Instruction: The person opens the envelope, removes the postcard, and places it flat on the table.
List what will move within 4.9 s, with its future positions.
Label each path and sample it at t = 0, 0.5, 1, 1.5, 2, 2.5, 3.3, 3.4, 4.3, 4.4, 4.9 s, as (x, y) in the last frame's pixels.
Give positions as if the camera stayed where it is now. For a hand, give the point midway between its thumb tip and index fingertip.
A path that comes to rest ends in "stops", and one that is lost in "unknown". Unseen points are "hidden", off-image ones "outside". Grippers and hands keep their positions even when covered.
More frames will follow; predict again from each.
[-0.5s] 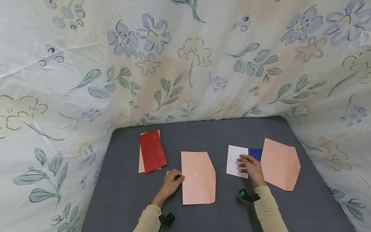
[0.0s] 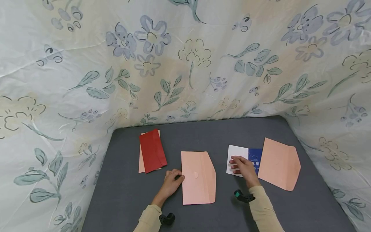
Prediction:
right hand: (235, 159) (226, 161) (216, 169) (213, 169) (212, 169) (209, 168) (206, 169) stops

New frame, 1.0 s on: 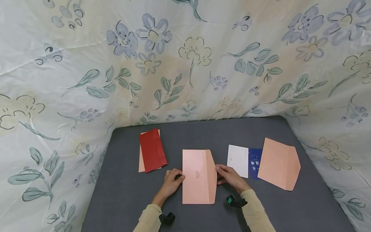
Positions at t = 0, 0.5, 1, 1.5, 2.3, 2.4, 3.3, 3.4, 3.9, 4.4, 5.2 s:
pink envelope: (197, 177) (197, 176) (196, 175) (196, 175) (195, 175) (195, 176) (192, 174) (192, 174) (193, 175) (193, 174) (206, 165)
right hand: (215, 168) (213, 169) (212, 168) (208, 167) (206, 168) (206, 168) (203, 168) (203, 168) (204, 168) (204, 169) (219, 162)

